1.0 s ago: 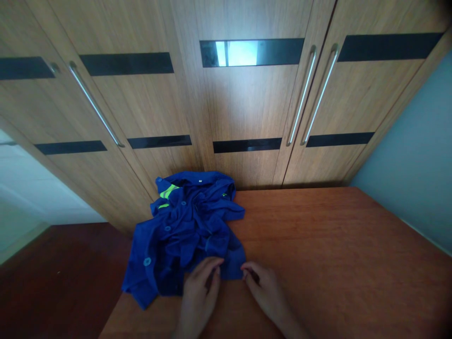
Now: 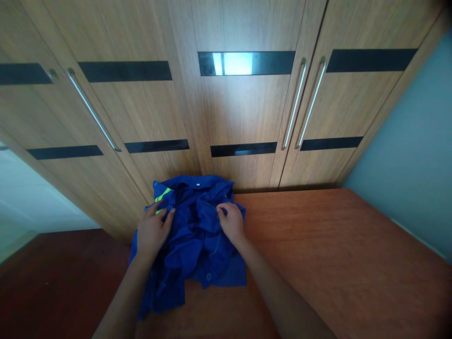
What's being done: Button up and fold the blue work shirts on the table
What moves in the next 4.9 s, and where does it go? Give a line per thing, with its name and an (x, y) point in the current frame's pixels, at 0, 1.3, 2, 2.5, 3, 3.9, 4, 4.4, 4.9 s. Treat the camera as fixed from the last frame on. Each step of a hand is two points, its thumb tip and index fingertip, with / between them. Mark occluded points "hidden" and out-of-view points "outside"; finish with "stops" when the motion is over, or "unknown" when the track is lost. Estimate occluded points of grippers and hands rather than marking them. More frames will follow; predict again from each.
blue work shirt with reflective stripes: (194, 235) (253, 232) (247, 269) (248, 261) (249, 216) (244, 247) (244, 244) (243, 230) (239, 236)
left hand: (174, 210)/(172, 215) (213, 221)/(217, 218) (200, 229)/(208, 221) (221, 212)/(225, 210) (175, 152)/(188, 158) unknown
right hand: (220, 209)/(215, 209) (265, 162)/(261, 153) (276, 219)/(276, 223) (275, 206)/(270, 201) (356, 147)/(359, 149) (320, 310)/(306, 278) (317, 297)/(302, 273) (316, 237)/(311, 233) (262, 252)/(258, 250)

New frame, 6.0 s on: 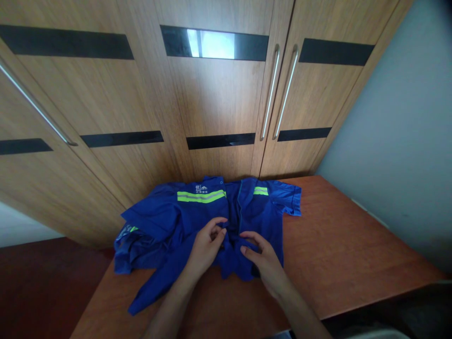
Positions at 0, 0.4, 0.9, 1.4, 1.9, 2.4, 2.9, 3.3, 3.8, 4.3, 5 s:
left hand: (226, 230)/(227, 222) (220, 260)/(223, 253) (228, 266)/(237, 254) (204, 292)/(219, 280) (216, 300)/(231, 293) (233, 278)/(237, 276) (232, 265)/(236, 263) (232, 261)/(236, 259) (236, 258)/(240, 257) (238, 254)/(240, 254) (235, 250)/(241, 249)
right hand: (242, 247)/(241, 236) (247, 250)/(245, 247) (252, 255)/(250, 247) (246, 284)/(231, 281) (240, 287)/(233, 290) (248, 276)/(243, 275) (244, 268)/(241, 269) (241, 274)/(240, 274) (251, 259)/(250, 258) (249, 257)/(250, 250) (247, 257)/(249, 263)

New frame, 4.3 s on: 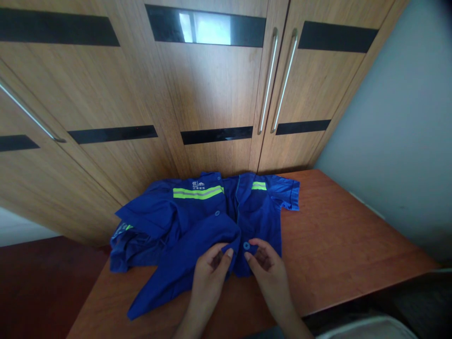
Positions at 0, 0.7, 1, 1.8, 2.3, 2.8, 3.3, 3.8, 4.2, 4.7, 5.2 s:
blue work shirt with reflective stripes: (218, 226) (217, 227) (218, 226) (218, 227) (218, 228) (218, 228) (218, 228) (217, 229) (217, 229) (218, 234) (218, 239)
left hand: (235, 250)/(237, 250) (232, 247)/(238, 245) (229, 245)/(234, 240) (234, 256)/(241, 258) (234, 256)/(237, 265) (238, 257)/(236, 262) (240, 258)/(241, 260) (238, 257)/(238, 263) (237, 263)/(235, 269) (235, 300)/(237, 307) (234, 316)/(241, 323)
right hand: (247, 253)/(248, 245) (245, 253)/(247, 259) (247, 252)/(247, 251) (245, 257)/(242, 258) (243, 259)/(238, 261) (247, 256)/(237, 253) (248, 259)/(242, 256) (252, 261)/(247, 260) (247, 273)/(249, 282) (233, 259)/(227, 250) (255, 252)/(262, 267)

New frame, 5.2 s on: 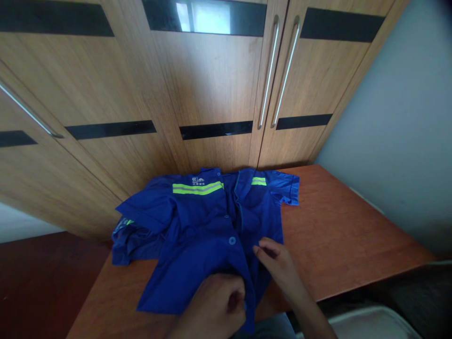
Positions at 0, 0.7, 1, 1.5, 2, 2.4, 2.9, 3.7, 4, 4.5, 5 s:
left hand: (233, 307)/(240, 313) (236, 270)/(235, 277) (224, 260)/(226, 267) (237, 282)/(235, 255) (226, 274)/(240, 257) (220, 280)/(235, 275) (231, 298)/(243, 286) (223, 296)/(238, 283) (225, 297)/(236, 282) (224, 280)/(231, 271) (222, 272)/(226, 269)
right hand: (254, 246)/(261, 260) (259, 266)/(256, 256) (242, 273)/(232, 260) (244, 267)/(234, 263) (247, 271)/(238, 263) (248, 273)/(238, 272) (245, 287)/(233, 282) (243, 284)/(237, 267) (240, 286)/(237, 267) (240, 275)/(234, 262) (237, 272)/(228, 271)

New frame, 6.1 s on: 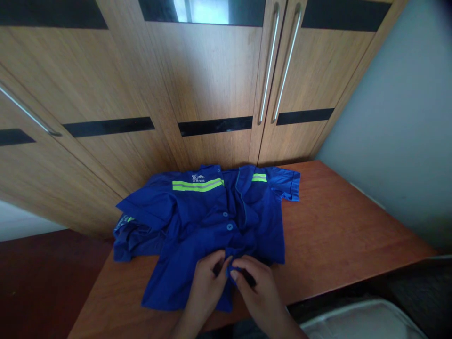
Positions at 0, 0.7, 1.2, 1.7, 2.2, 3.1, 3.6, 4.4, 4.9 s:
left hand: (230, 257)/(231, 271) (247, 292)/(263, 301) (225, 273)/(220, 283) (228, 273)/(225, 286) (231, 274)/(225, 287) (232, 271)/(231, 277) (231, 268)/(228, 269) (234, 269)/(234, 270) (218, 277)/(222, 274)
right hand: (236, 270)/(229, 268) (260, 258)/(257, 257) (257, 267)/(252, 264) (240, 270)/(233, 272) (239, 267)/(234, 269) (238, 267)/(234, 272) (233, 281)/(229, 267) (245, 261)/(238, 260) (252, 285)/(242, 285)

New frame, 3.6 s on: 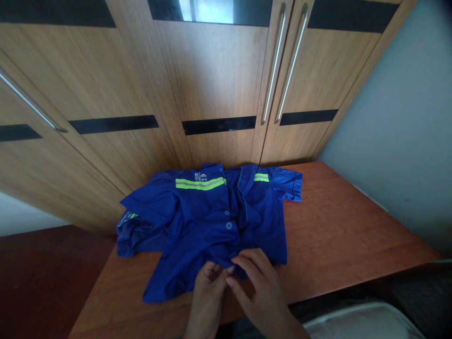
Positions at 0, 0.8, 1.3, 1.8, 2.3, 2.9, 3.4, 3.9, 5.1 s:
left hand: (233, 266)/(230, 266) (236, 267)/(235, 268) (220, 274)/(224, 271) (222, 293)/(224, 281) (233, 251)/(238, 249) (231, 246)/(238, 244) (234, 248)/(238, 245) (224, 244)/(224, 243) (236, 255)/(241, 255)
right hand: (235, 278)/(232, 265) (247, 259)/(240, 258) (254, 283)/(244, 283) (261, 260)/(257, 253) (255, 247)/(252, 249) (247, 248)/(245, 249) (249, 247)/(246, 246) (251, 250)/(251, 252) (250, 249)/(246, 245)

